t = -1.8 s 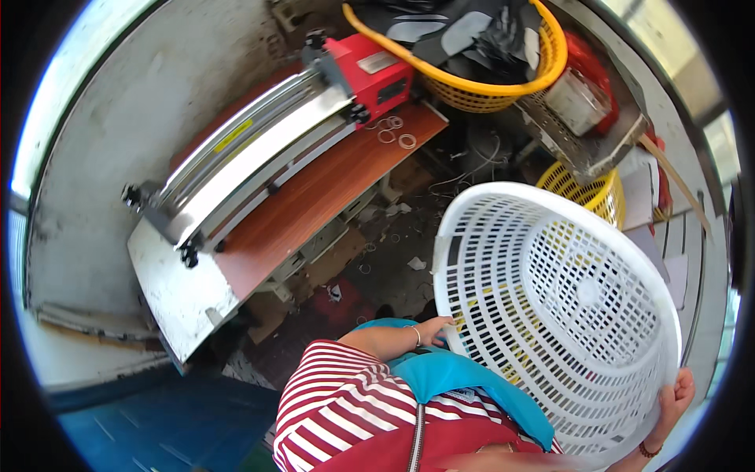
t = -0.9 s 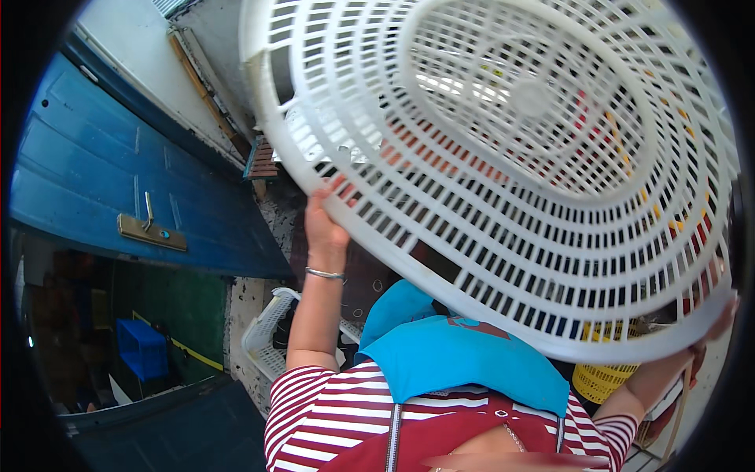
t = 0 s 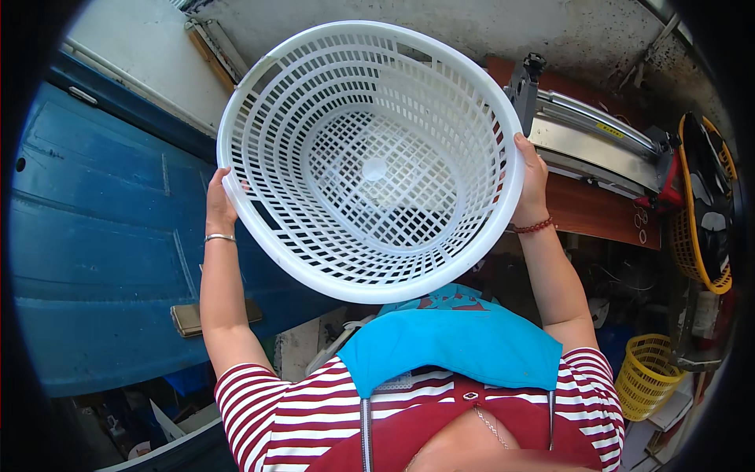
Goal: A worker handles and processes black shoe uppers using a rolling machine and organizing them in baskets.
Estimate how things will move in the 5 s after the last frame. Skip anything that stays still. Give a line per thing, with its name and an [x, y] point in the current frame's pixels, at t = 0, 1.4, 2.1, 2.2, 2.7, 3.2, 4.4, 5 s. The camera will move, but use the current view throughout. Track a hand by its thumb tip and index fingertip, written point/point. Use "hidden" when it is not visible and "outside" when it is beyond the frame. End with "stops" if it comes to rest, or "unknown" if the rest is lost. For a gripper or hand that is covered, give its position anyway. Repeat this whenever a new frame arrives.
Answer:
empty white plastic basket: [370, 165] [302, 145] [310, 154] [315, 150] [324, 126] stops
stack of black shoe uppers: [698, 153] [698, 153] [698, 153] [698, 153] [698, 153] [698, 153] [702, 104] [693, 113]
left hand: [231, 169]/[242, 171] [232, 185]/[242, 183] [249, 205]/[257, 207] [249, 202]/[257, 208] [305, 221]/[308, 232] [505, 254]/[509, 256] [608, 224]/[607, 227] [617, 245]/[611, 247]
right hand: [516, 139]/[495, 136] [472, 238]/[473, 247] [474, 251]/[479, 258] [489, 250]/[493, 256] [718, 184]/[718, 187] unknown

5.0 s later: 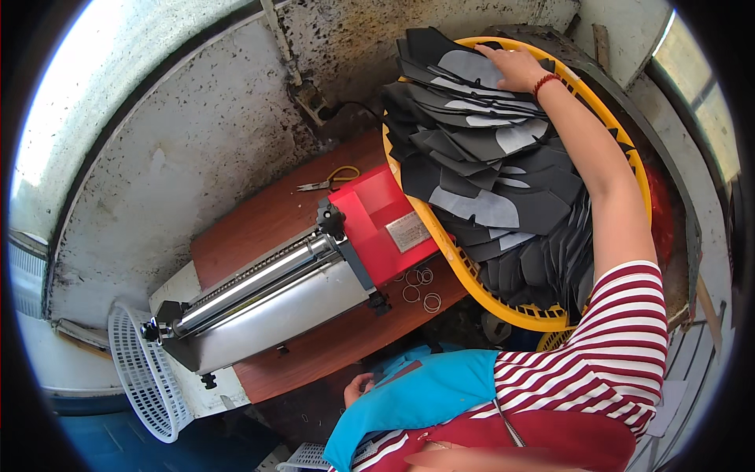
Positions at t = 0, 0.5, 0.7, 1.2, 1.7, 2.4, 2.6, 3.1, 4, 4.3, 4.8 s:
stack of black shoe uppers: [470, 97] [467, 113] [456, 118] [460, 114] [468, 106] [464, 126] [457, 128] [456, 116] [483, 75] [500, 74] [491, 91]
left hand: [372, 382]/[371, 376] [377, 379]/[373, 370] [375, 375]/[371, 365] [374, 374]/[372, 365] [372, 373]/[370, 366] [379, 370]/[379, 362] [379, 372]/[379, 364] [380, 378]/[380, 369] [478, 125]/[460, 118] [495, 129]/[469, 115] [471, 111]/[469, 88]
right hand: [502, 84]/[481, 48] [488, 102]/[478, 74] [492, 146]/[468, 90] [481, 120]/[460, 81] [501, 83]/[479, 56] [491, 164]/[460, 125] [485, 161]/[445, 129] [474, 132]/[443, 105] [515, 111]/[508, 76] [530, 110]/[529, 76] [523, 136]/[514, 97]

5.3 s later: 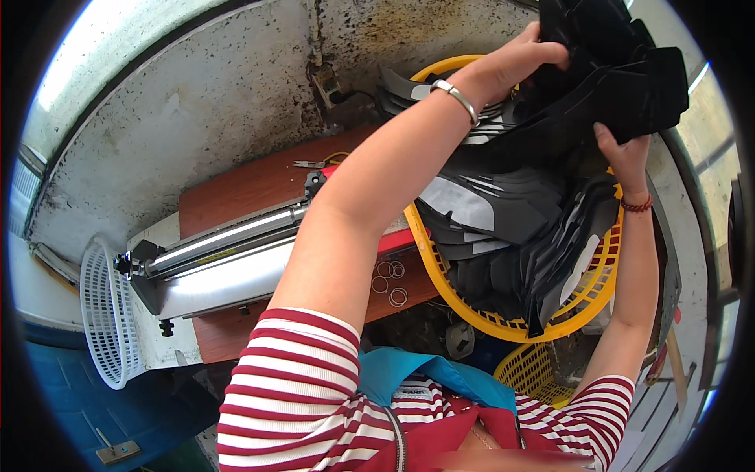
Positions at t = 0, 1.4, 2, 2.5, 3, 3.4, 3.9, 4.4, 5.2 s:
stack of black shoe uppers: [596, 83] [249, 400] [239, 399] [208, 365] [216, 357] [209, 359] [215, 357] [210, 358] [207, 360]
left hand: [562, 62]/[559, 34] [210, 402]/[217, 367] [219, 414]/[237, 395] [202, 376]/[203, 362] [202, 366]/[209, 360] [206, 365]/[205, 363] [212, 368]/[205, 365] [212, 371]/[208, 363] [213, 374]/[207, 363]
right hand: [595, 127]/[610, 99] [246, 366]/[253, 359] [211, 359]/[213, 355] [193, 333]/[197, 333] [204, 323]/[209, 326] [197, 330]/[205, 329] [210, 322]/[216, 322] [198, 327]/[206, 323] [190, 342]/[202, 324]

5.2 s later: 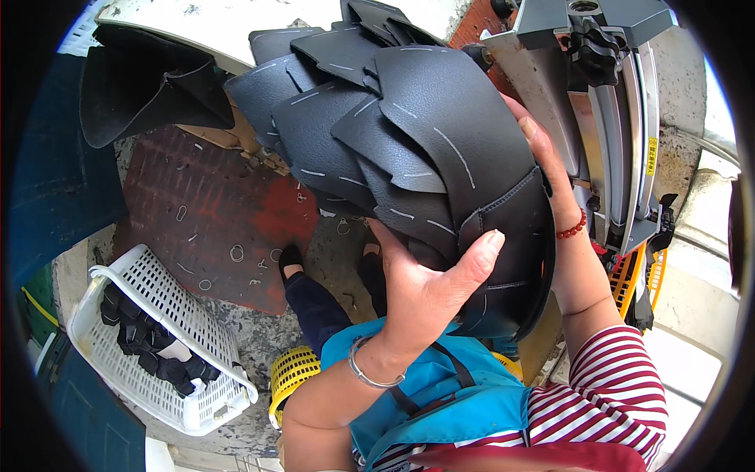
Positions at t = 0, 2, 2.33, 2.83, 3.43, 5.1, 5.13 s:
stack of black shoe uppers: [413, 159] [458, 179] [477, 171] [504, 187] [515, 193] stops
black star-shaped roller pressure knob: [666, 223] [666, 223] [666, 223] [666, 223] [666, 223] [648, 216] [647, 215]
left hand: [491, 244]/[434, 176] [519, 253]/[455, 195] [528, 233]/[464, 187] [520, 233]/[485, 193] [493, 218]/[501, 219] unknown
right hand: [524, 119]/[483, 95] [556, 140]/[514, 106] [543, 149]/[530, 121] [537, 211]/[559, 159] [516, 208]/[537, 158] [646, 218]/[645, 210] [645, 219]/[644, 212]

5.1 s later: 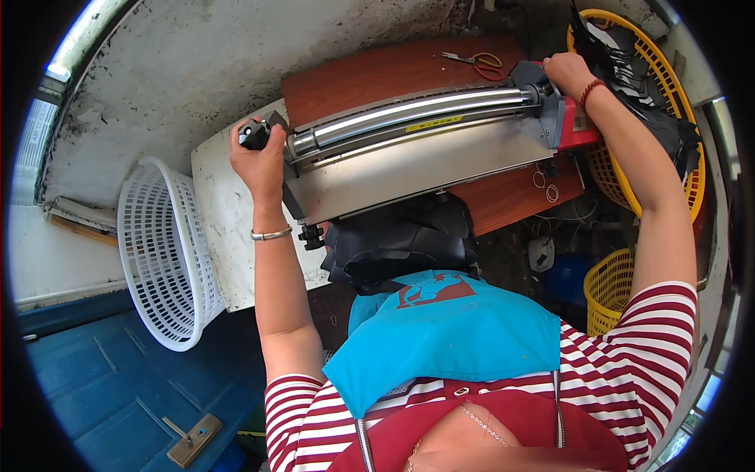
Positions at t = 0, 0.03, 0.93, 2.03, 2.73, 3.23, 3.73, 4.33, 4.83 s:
left hand: [279, 125]/[258, 123] [279, 125]/[260, 121] [287, 150]/[276, 135] [277, 141]/[268, 126] [277, 137]/[266, 122] [279, 150]/[274, 133] [285, 144]/[247, 122] [304, 234]/[312, 235] [299, 233]/[300, 237]
right hand: [558, 76]/[552, 69] [560, 76]/[554, 70] [578, 97]/[573, 90] [577, 92]/[572, 83] [567, 81]/[559, 72] [579, 90]/[570, 80] [557, 100]/[545, 75] [540, 181]/[553, 170] [560, 159]/[545, 167]

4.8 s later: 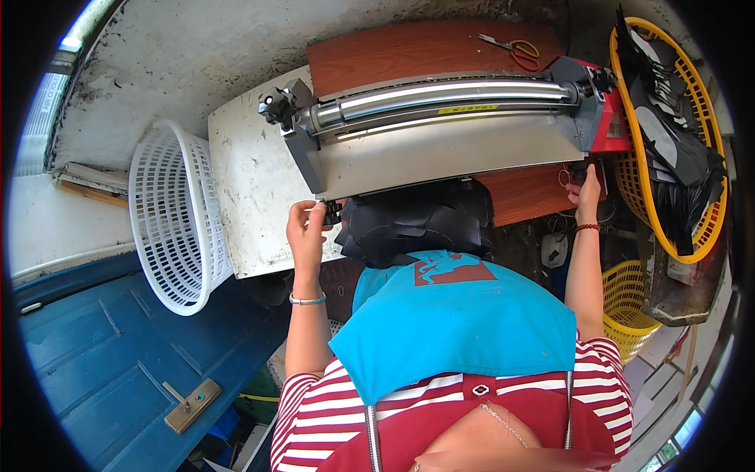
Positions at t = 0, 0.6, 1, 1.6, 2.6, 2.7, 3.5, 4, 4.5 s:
left hand: [318, 205]/[318, 208] [330, 206]/[336, 209] [329, 207]/[328, 212] [333, 205]/[338, 210] [336, 201]/[344, 204] stops
right hand: [592, 164]/[575, 169] [589, 164]/[569, 173] [591, 156]/[572, 169] [586, 157]/[573, 163] [571, 170]/[574, 161] stops

